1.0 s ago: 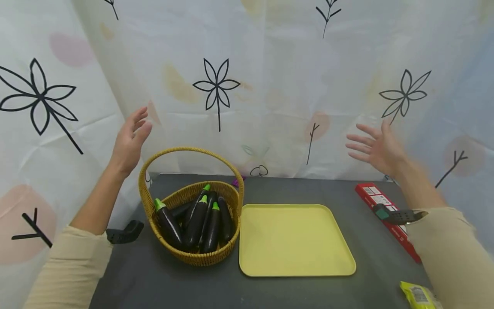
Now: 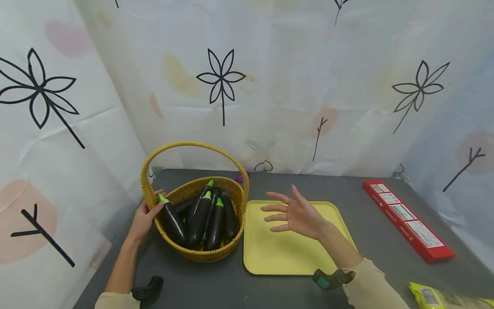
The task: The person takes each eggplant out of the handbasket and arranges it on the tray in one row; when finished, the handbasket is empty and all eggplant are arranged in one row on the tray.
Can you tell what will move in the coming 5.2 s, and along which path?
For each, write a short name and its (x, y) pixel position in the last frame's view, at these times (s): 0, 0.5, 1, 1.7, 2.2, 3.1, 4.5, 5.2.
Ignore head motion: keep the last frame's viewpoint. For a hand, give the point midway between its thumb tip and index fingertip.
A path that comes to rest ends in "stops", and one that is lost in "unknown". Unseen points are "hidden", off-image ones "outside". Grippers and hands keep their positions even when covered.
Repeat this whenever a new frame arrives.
dark eggplant with green stem: (173, 221) (173, 221) (173, 221) (173, 224) (176, 211) (193, 217) (263, 230) (251, 237)
right hand: (278, 192) (221, 187) (179, 187) (164, 213) (171, 200) (194, 201) (258, 214) (249, 216)

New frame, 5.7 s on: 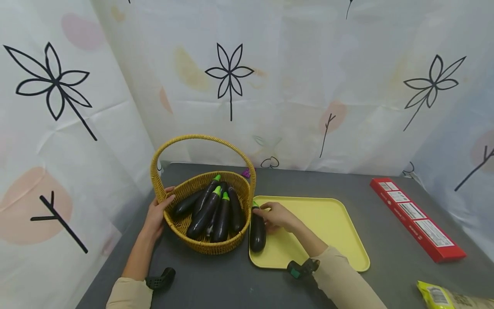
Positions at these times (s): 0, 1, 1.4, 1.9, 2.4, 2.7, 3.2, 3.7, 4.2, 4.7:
plump eggplant with green stem: (205, 215) (205, 215) (205, 215) (205, 215) (205, 215) (205, 215) (197, 211) (195, 211) (199, 203) (205, 208)
right hand: (255, 210) (272, 193) (263, 192) (232, 204) (215, 199) (209, 200) (201, 201) (195, 203) (198, 197) (202, 198)

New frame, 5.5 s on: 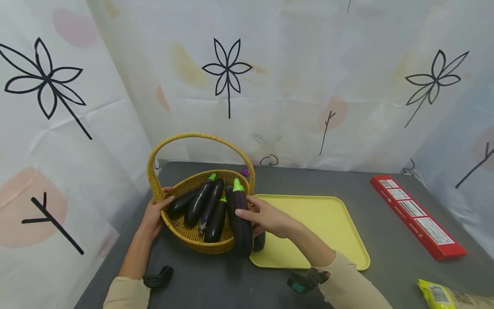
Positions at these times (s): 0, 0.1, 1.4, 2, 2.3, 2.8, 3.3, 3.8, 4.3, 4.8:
plump eggplant with green stem: (241, 219) (248, 222) (272, 225) stops
right hand: (239, 204) (243, 207) (266, 213) (270, 213) (270, 217) (274, 214) (280, 204) (268, 194) (224, 192) (210, 188)

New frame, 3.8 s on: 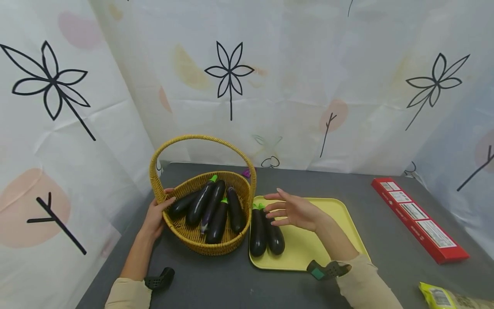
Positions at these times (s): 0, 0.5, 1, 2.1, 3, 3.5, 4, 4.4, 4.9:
glossy eggplant with green stem: (201, 203) (201, 203) (201, 203) (190, 208) (191, 194) (207, 205) (216, 220) (230, 219) (261, 231)
right hand: (269, 196) (225, 193) (211, 189) (190, 199) (187, 191) (194, 199) (210, 212) (228, 208) (253, 221)

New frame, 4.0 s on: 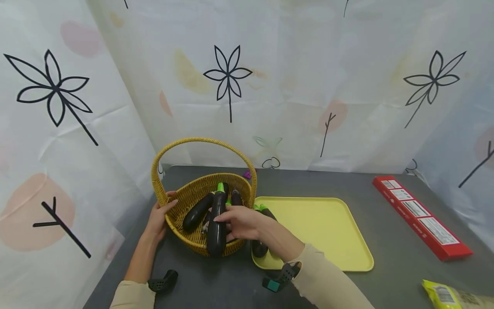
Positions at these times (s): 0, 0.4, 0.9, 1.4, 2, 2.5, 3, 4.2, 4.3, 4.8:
glossy eggplant with green stem: (218, 221) (232, 220) (262, 231) (294, 224) (291, 227) (289, 229) (290, 229) (287, 226) stops
right hand: (211, 214) (229, 209) (254, 221) (288, 214) (285, 219) (288, 218) (289, 221) (303, 207) (302, 204) (278, 201)

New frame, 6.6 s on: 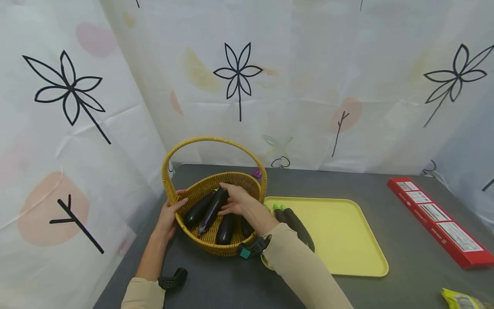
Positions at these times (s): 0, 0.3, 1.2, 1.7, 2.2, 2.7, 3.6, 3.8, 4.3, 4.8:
long eggplant with purple stem: (213, 210) (214, 208) (207, 204) (210, 207) (213, 203) (229, 213) (292, 236) (303, 232) (319, 225) (311, 225)
right hand: (225, 186) (220, 190) (214, 195) (214, 195) (214, 187) (228, 196) (290, 220) (303, 216) (316, 212) (307, 213)

